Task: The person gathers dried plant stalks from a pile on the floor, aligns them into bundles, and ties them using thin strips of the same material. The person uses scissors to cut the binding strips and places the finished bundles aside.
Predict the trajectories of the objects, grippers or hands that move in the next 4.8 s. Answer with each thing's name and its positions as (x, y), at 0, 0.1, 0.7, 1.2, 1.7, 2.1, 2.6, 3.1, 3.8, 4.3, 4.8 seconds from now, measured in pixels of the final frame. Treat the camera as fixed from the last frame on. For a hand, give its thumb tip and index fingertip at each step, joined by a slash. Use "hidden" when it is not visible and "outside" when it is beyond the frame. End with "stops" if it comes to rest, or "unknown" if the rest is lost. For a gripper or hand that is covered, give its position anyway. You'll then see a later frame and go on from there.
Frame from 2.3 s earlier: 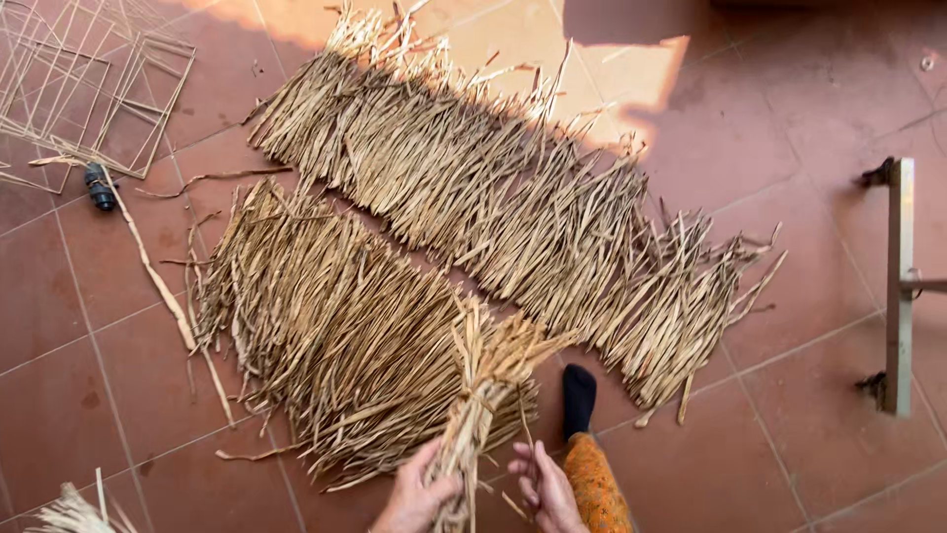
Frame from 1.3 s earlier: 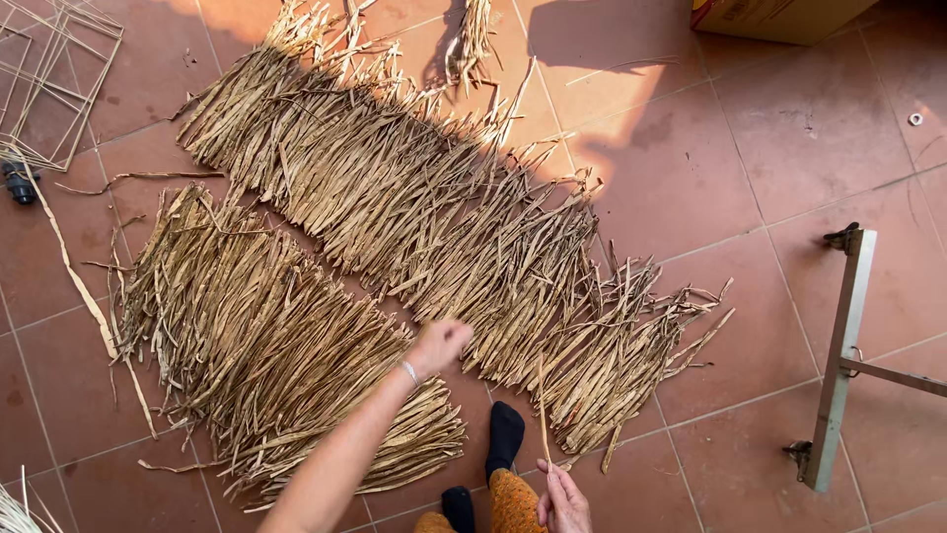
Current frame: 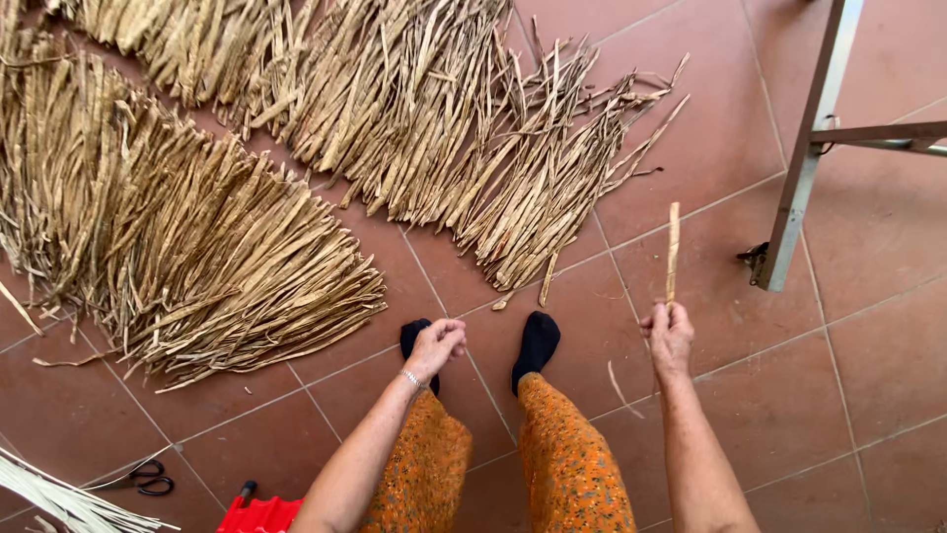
thin dried binding strip: (670, 293) (674, 282) (612, 232) (594, 262) stops
fan-shaped bundle of dried stalks: (555, 192) (555, 192) (555, 192) (541, 193) (538, 194) (522, 189) (513, 189) (514, 199) (501, 217) (514, 173) (507, 171)
left hand: (458, 332)/(462, 329) (460, 315)/(463, 311) (472, 225)/(460, 191) (486, 186)/(464, 149) (509, 233)/(514, 202) (464, 183)/(453, 158) (461, 214)/(469, 183) (474, 172)/(451, 147) (503, 223)/(505, 198) (505, 227)/(485, 135) (498, 221)/(500, 146)
right hand: (656, 305)/(651, 304) (666, 291)/(662, 290) (595, 225)/(615, 223) (562, 216)/(581, 220) (513, 217)/(530, 208) (499, 217)/(526, 214) (497, 224)/(522, 218) (534, 219)/(553, 223) (513, 215)/(508, 204) (502, 221)/(520, 164) (492, 217)/(506, 167)

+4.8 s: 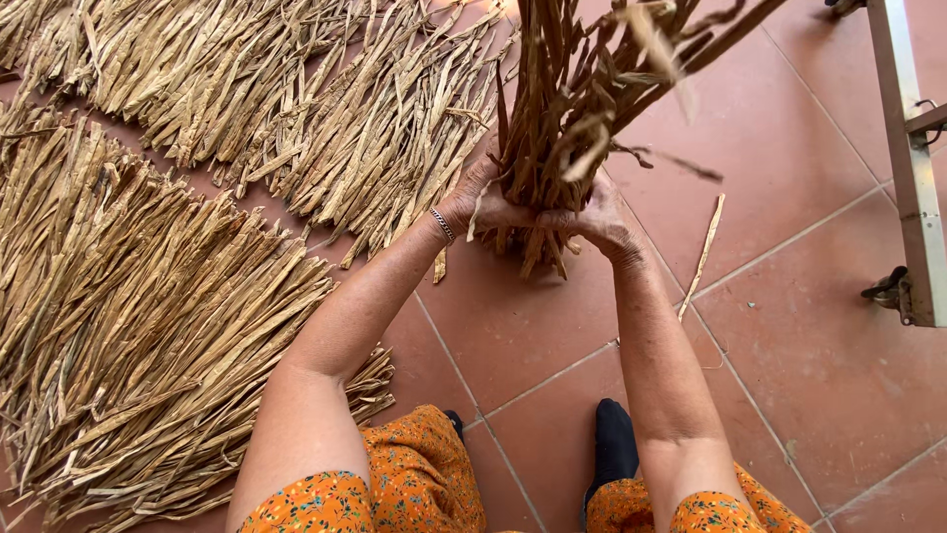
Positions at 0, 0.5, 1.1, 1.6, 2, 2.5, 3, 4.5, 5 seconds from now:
fan-shaped bundle of dried stalks: (555, 148) (550, 145) (570, 124) (565, 151) (557, 156) (578, 124) (608, 136) (559, 269) (560, 263)
left hand: (548, 218)/(542, 122) (555, 224)/(548, 127) (563, 208)/(552, 132) (555, 219)/(545, 138) (558, 229)/(555, 155) (524, 243)/(499, 148) (540, 329)/(546, 299) (526, 335)/(511, 320) (530, 345)/(509, 323)
right hand: (540, 218)/(550, 157) (533, 207)/(548, 149) (534, 183)/(547, 138) (525, 205)/(544, 159) (509, 212)/(530, 156) (540, 141)/(553, 109) (524, 179)/(510, 167) (528, 244)/(528, 218) (564, 215)/(578, 188)

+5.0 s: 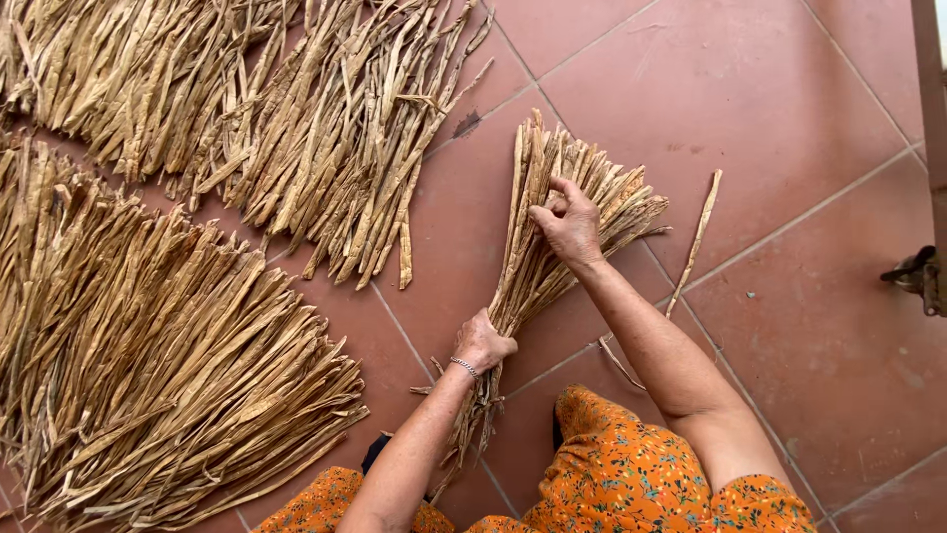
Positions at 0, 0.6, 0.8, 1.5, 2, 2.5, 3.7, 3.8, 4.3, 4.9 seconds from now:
thin dried binding strip: (681, 281) (681, 281) (681, 281) (630, 302) (522, 276) (514, 282) (536, 287) (530, 283) (544, 300) (526, 295)
fan-shaped bundle of dried stalks: (536, 259) (519, 265) (513, 258) (513, 220) (539, 234) (549, 238) (563, 248) (554, 246) (571, 262) (549, 255)
left hand: (509, 347)/(488, 322) (498, 339)/(483, 319) (493, 319)/(479, 303) (502, 279)/(491, 275) (528, 298)/(517, 274) (529, 299)/(510, 279) (522, 273)/(527, 287) (515, 270)/(517, 276) (522, 283)/(523, 291) (503, 275)/(504, 284)
right hand: (536, 207)/(551, 175) (611, 173)/(620, 157) (699, 231)/(710, 236) (628, 299)/(626, 298) (535, 283)/(530, 277) (528, 297)/(521, 286) (587, 275)/(579, 284) (580, 278)/(571, 282) (513, 292)/(512, 241) (530, 294)/(523, 274)

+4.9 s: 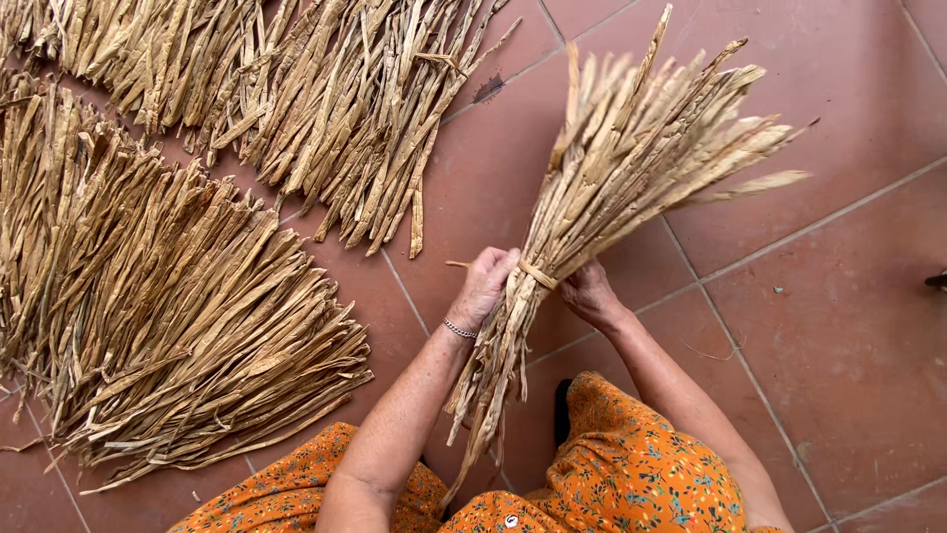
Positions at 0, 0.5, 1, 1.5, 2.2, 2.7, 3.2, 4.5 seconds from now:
thin dried binding strip: (536, 274) (520, 263) (511, 259) (507, 262) (516, 250) (511, 251) (518, 244) (531, 246)
fan-shaped bundle of dried stalks: (565, 234) (549, 221) (548, 221) (547, 218) (542, 220) (544, 222) (548, 215) (562, 214)
left hand: (515, 251)/(516, 261) (509, 246)/(505, 248) (510, 253)/(502, 245) (493, 250)/(470, 227) (514, 254)/(513, 246) (517, 260)/(515, 255) (517, 250)/(509, 231) (526, 259)/(518, 241)
right hand: (542, 273)/(536, 252) (549, 283)/(549, 269) (532, 271)/(522, 263) (522, 261)/(522, 251) (523, 265)/(516, 244) (522, 268)/(507, 255) (524, 258)/(521, 247) (539, 262)/(534, 244)

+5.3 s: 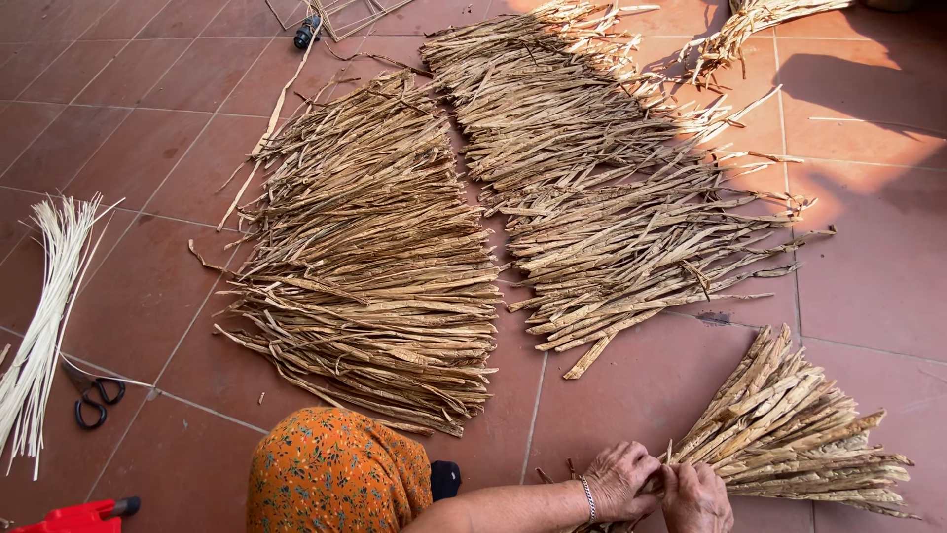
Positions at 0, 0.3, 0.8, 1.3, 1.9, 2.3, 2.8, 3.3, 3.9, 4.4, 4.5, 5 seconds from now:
thin dried binding strip: (666, 465) (662, 472) (668, 466) (652, 472) (644, 473) (692, 475) (713, 378) hidden hidden hidden hidden hidden
fan-shaped bundle of dried stalks: (718, 452) (716, 458) (715, 457) (692, 453) (683, 459) (724, 453) (739, 362) (777, 144) (776, 119) hidden hidden hidden
loose bunch of dried stalks: hidden hidden hidden (625, 278) (625, 278) (625, 278) (625, 278) (625, 278) (625, 278) (636, 266) (637, 256) (651, 271)
left hand: (654, 501)/(654, 468) (658, 501)/(654, 472) (657, 484)/(649, 477) (641, 458)/(631, 460) (626, 485)/(611, 449) outside/(640, 450) (639, 435)/(655, 387) (782, 159)/(760, 110) (628, 307)/(634, 280) (614, 345)/(634, 266) (609, 324)/(620, 244) (607, 315)/(607, 249)
right hand: (664, 468)/(675, 470) (669, 466)/(677, 473) (669, 470)/(670, 470) (675, 481)/(679, 489) (657, 491)/(656, 497) (681, 479)/(682, 471) (718, 461)/(729, 447) (724, 455)/(748, 445) (721, 455)/(745, 448) (723, 459)/(745, 451) (723, 459)/(745, 451) (722, 468)/(747, 456)

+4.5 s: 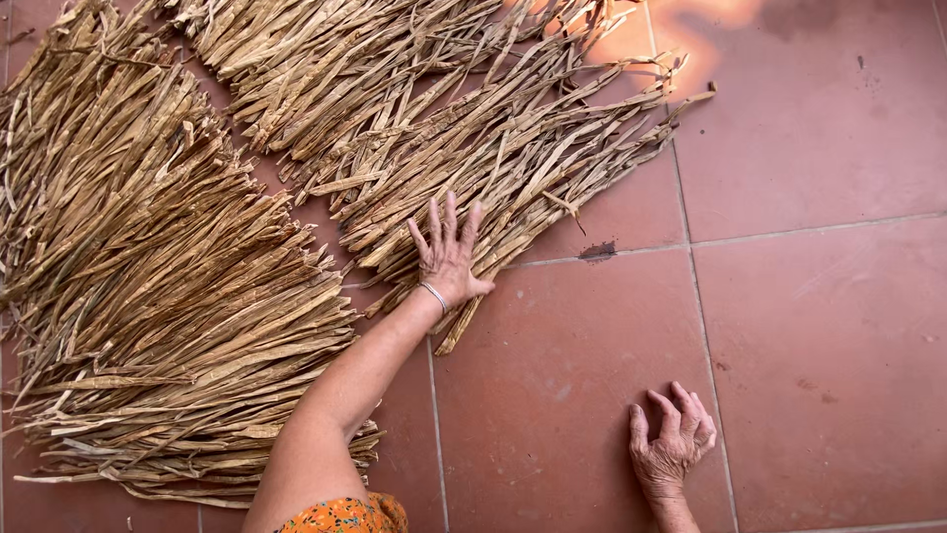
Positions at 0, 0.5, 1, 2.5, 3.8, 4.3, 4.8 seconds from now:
loose bunch of dried stalks: (503, 192) (526, 201) (591, 305) (583, 327) (576, 331) (581, 348) (562, 320)
left hand: (492, 295)/(472, 201) (490, 277)/(464, 202) (532, 365)/(521, 283) (456, 249)/(461, 234) (519, 307)/(508, 309) (559, 358)/(546, 344) (494, 411)/(525, 325)
right hand: (636, 407)/(655, 395) (638, 409)/(658, 392) (572, 364)/(600, 361) (548, 393)/(584, 394) (562, 397)/(579, 391) (571, 367)/(575, 357) (502, 400)/(540, 360)

